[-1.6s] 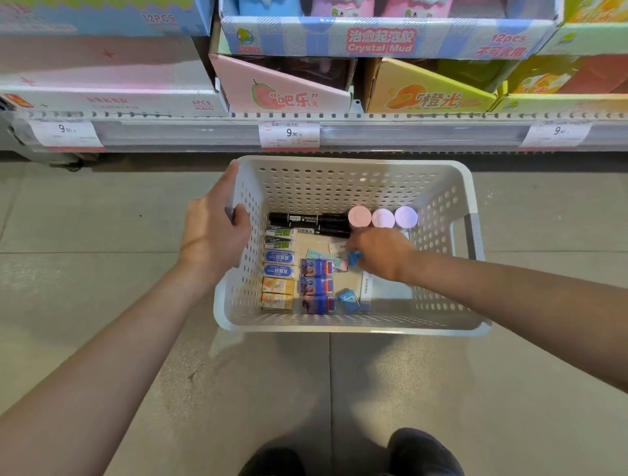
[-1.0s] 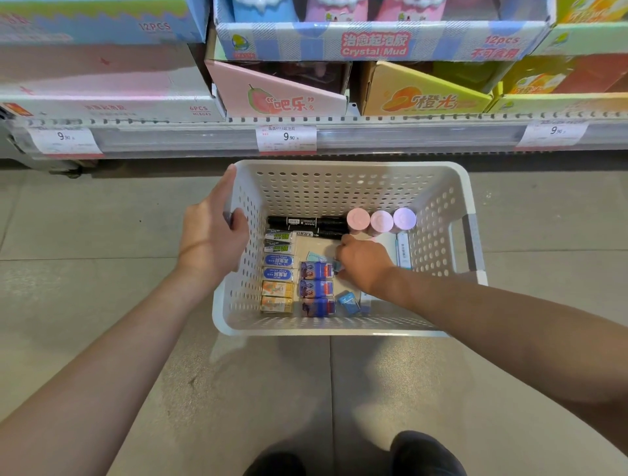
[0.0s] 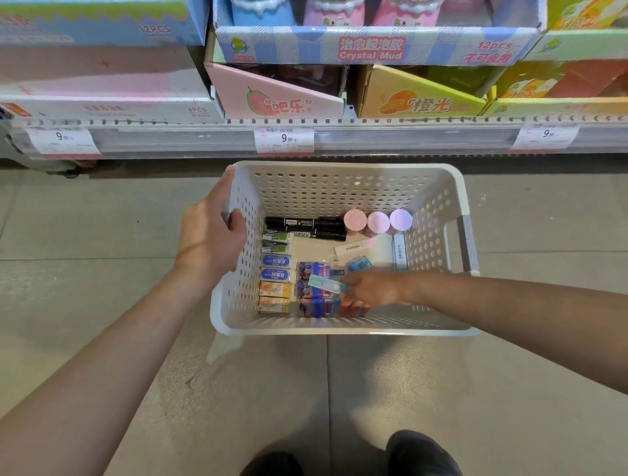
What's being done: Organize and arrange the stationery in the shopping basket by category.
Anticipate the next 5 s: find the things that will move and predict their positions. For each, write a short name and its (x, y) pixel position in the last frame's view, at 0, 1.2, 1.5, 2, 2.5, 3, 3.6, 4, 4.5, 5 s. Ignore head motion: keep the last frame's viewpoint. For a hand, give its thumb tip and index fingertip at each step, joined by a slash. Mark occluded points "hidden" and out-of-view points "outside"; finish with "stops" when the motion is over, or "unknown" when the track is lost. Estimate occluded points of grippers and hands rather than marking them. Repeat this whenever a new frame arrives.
long teal and pink eraser: (327, 285) (351, 298) (342, 296) stops
long pink eraser: (367, 298) (367, 298) (367, 298) (367, 298) (367, 298) (400, 302) (359, 296) (351, 298) stops
right hand: (340, 299)/(339, 302) (358, 278)/(350, 276) (344, 272)/(341, 269) (340, 274)/(337, 272) (359, 288)/(376, 280) (386, 287)/(392, 291) (355, 275)/(352, 273) (348, 273)/(342, 268) (346, 276)/(337, 268) (389, 260)/(377, 252)

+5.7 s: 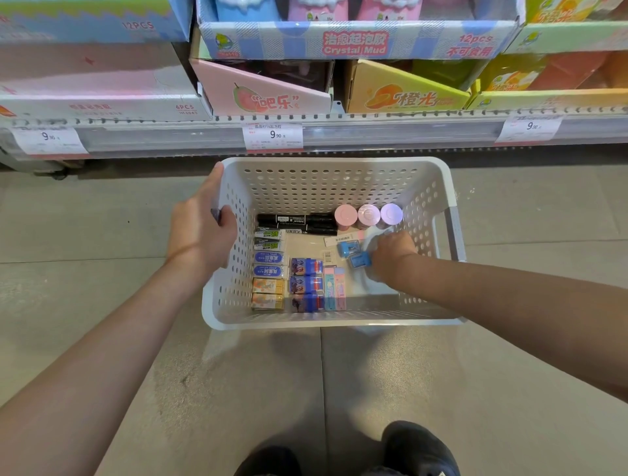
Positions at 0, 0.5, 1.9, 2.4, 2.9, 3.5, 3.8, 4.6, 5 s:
long purple eraser with blue tip: (390, 242) (390, 242) (390, 242) (390, 242) (390, 242) (390, 242) (390, 242) (390, 242) (359, 289)
long purple eraser with green tip: hidden hidden (342, 286) (341, 268) (348, 271) (367, 246) (373, 263) (378, 290) (369, 290)
right hand: (374, 255)/(382, 247) (384, 251)/(377, 244) (356, 275)/(360, 281) (357, 253)/(350, 258) (350, 252)/(344, 244) (371, 252)/(369, 253) (370, 265)/(377, 264) (379, 283)/(379, 283) (377, 286)/(379, 276)

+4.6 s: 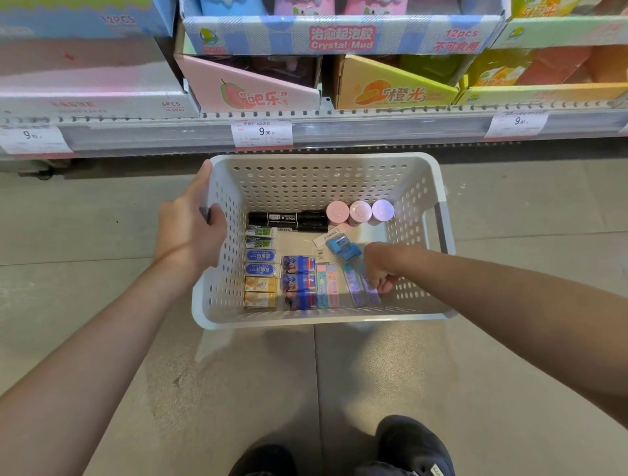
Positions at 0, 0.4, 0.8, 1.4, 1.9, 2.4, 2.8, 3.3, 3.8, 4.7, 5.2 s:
long purple eraser with blue tip: (354, 286) (351, 286) (343, 287) stops
long purple eraser with green tip: (370, 287) (361, 287) (352, 287) stops
long teal eraser with pink tip: (332, 236) (332, 236) (332, 236) (318, 233) (311, 201) (346, 239) (352, 239) (370, 274) (363, 286) (359, 291) (359, 291)
small blue pencil sharpener: (338, 242) (338, 242) (338, 242) (338, 242) (338, 242) (338, 242) (338, 242) (338, 242) (338, 242) (334, 242) (323, 241)
right hand: (371, 279)/(371, 279) (370, 283)/(371, 272) (355, 284)/(362, 278) (335, 236)/(321, 236) (315, 199)/(315, 195) (351, 230)/(357, 235) (351, 243)/(347, 248) (370, 254)/(357, 247) (372, 272)/(369, 264) (317, 248)/(340, 237) (323, 237)/(312, 233)

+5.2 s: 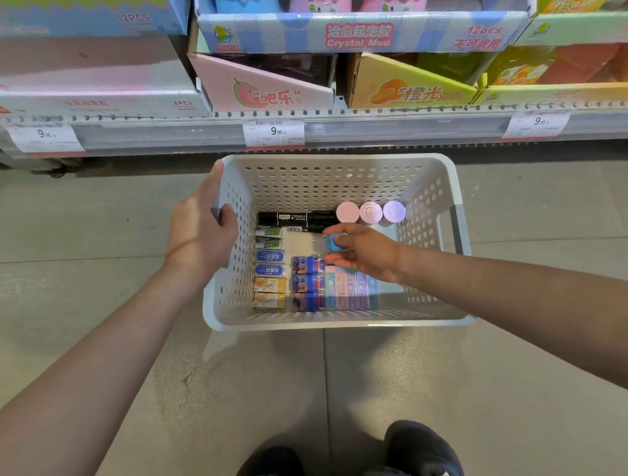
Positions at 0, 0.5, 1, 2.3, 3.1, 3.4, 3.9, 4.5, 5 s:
small blue pencil sharpener: (335, 242) (313, 238) (309, 242) stops
left hand: (223, 202)/(212, 155) (222, 201)/(212, 156) (223, 203)/(214, 155) (222, 203)/(213, 155) (222, 203)/(213, 156) (222, 202)/(213, 154) (221, 203)/(212, 155) (234, 205)/(218, 160) (227, 265)/(237, 231)
right hand: (333, 239)/(323, 234) (314, 243)/(307, 228) (316, 250)/(307, 227) (324, 270)/(329, 253) (332, 255)/(333, 241) (333, 250)/(330, 238) (335, 251)/(327, 239) (395, 241)/(384, 214) (451, 248)/(461, 183)

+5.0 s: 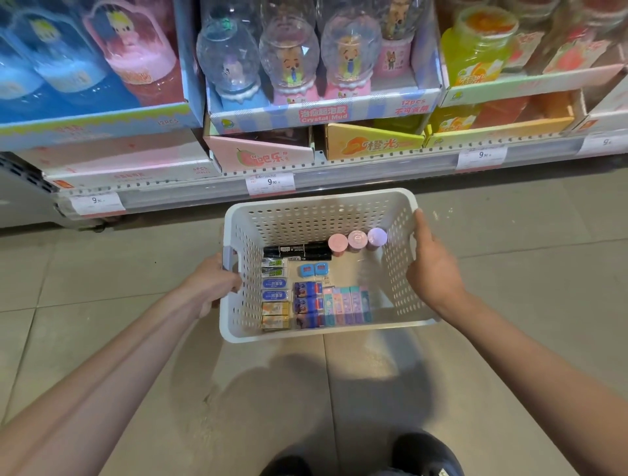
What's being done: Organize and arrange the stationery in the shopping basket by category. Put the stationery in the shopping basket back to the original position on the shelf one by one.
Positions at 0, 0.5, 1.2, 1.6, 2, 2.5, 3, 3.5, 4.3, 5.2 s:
white perforated plastic basket: (325, 266) (324, 243) hidden hidden hidden hidden hidden hidden hidden hidden
long teal and pink eraser: (328, 307) (326, 294) hidden hidden hidden hidden hidden hidden hidden hidden
long pink eraser: (338, 306) (338, 293) hidden hidden hidden hidden hidden hidden hidden hidden
long purple eraser with blue tip: (346, 305) (350, 291) hidden hidden hidden hidden hidden hidden hidden hidden
long purple eraser with green tip: (356, 304) (362, 289) hidden hidden hidden hidden hidden hidden hidden hidden
long teal eraser with pink tip: (365, 304) (376, 286) hidden hidden hidden hidden hidden hidden hidden hidden
small blue pencil sharpener: (306, 270) (300, 252) hidden hidden hidden hidden hidden hidden hidden hidden
small blue pencil sharpener: (321, 269) (318, 247) hidden hidden hidden hidden hidden hidden hidden hidden
pink cup-shaped sharpener: (338, 244) (338, 218) hidden hidden hidden hidden hidden hidden hidden hidden
lilac cup-shaped sharpener: (357, 241) (361, 214) hidden hidden hidden hidden hidden hidden hidden hidden
purple cup-shaped sharpener: (377, 238) (385, 207) hidden hidden hidden hidden hidden hidden hidden hidden
left hand: (238, 291)/(245, 263) (210, 272)/(224, 241) unknown
right hand: (420, 262)/(421, 210) (440, 230)/(439, 163) unknown

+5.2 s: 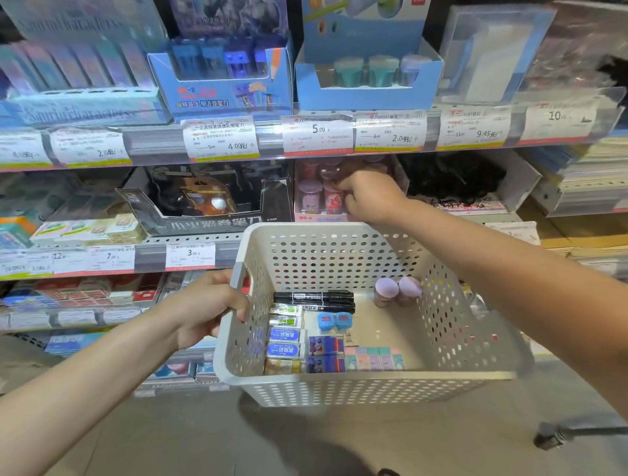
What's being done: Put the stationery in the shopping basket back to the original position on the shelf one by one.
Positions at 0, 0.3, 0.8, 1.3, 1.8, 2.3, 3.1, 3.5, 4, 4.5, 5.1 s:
white perforated plastic basket: (361, 312) (370, 311) (385, 310) (389, 310) (387, 312) (383, 311) (385, 310) (385, 308) (390, 308) stops
long teal and pink eraser: (350, 359) (360, 358) (377, 359) (381, 362) (382, 361) (377, 361) (379, 360) (378, 358) (385, 355) stops
long pink eraser: (362, 359) (371, 358) (389, 358) (392, 361) (394, 360) (389, 360) (391, 359) (390, 358) (397, 354) stops
long purple eraser with blue tip: (374, 359) (382, 357) (401, 358) (404, 360) (406, 359) (401, 359) (404, 358) (402, 357) (409, 353) stops
long purple eraser with green tip: (386, 359) (394, 357) (413, 357) (416, 359) (418, 358) (413, 358) (415, 358) (414, 356) (421, 352) stops
long teal eraser with pink tip: (397, 360) (406, 356) (425, 356) (428, 358) (431, 358) (425, 357) (428, 357) (427, 356) (434, 352) stops
small blue pencil sharpener: (326, 320) (333, 319) (350, 320) (353, 323) (352, 323) (348, 323) (350, 322) (350, 319) (356, 316) stops
small blue pencil sharpener: (343, 320) (351, 318) (368, 319) (371, 322) (369, 322) (366, 321) (368, 320) (368, 318) (374, 315) stops
lilac cup-shaped sharpener: (385, 292) (393, 288) (400, 295) (398, 297) (386, 239) (364, 189) stops
purple cup-shaped sharpener: (408, 290) (416, 286) (422, 286) (428, 285) (434, 285) (431, 287) (432, 286) (433, 285) (423, 292) (397, 260) (387, 186)
left hand: (241, 321)/(253, 297) (247, 322)/(264, 299) (267, 322)/(283, 296) (271, 325)/(286, 296) (264, 328)/(281, 300) (261, 327)/(279, 299) (264, 327)/(279, 298) (267, 326)/(275, 298) (268, 319)/(281, 295) (268, 322)/(283, 296) (271, 319)/(277, 293)
right hand: (351, 193)/(337, 192) (369, 198)/(340, 177) (401, 291)/(395, 288) (403, 280)/(394, 283) (379, 245)/(376, 235) (364, 190)/(358, 175) (383, 191)/(350, 178) (406, 257)/(402, 261) (432, 286)/(420, 293) (401, 264)/(409, 256) (391, 193)/(389, 181)

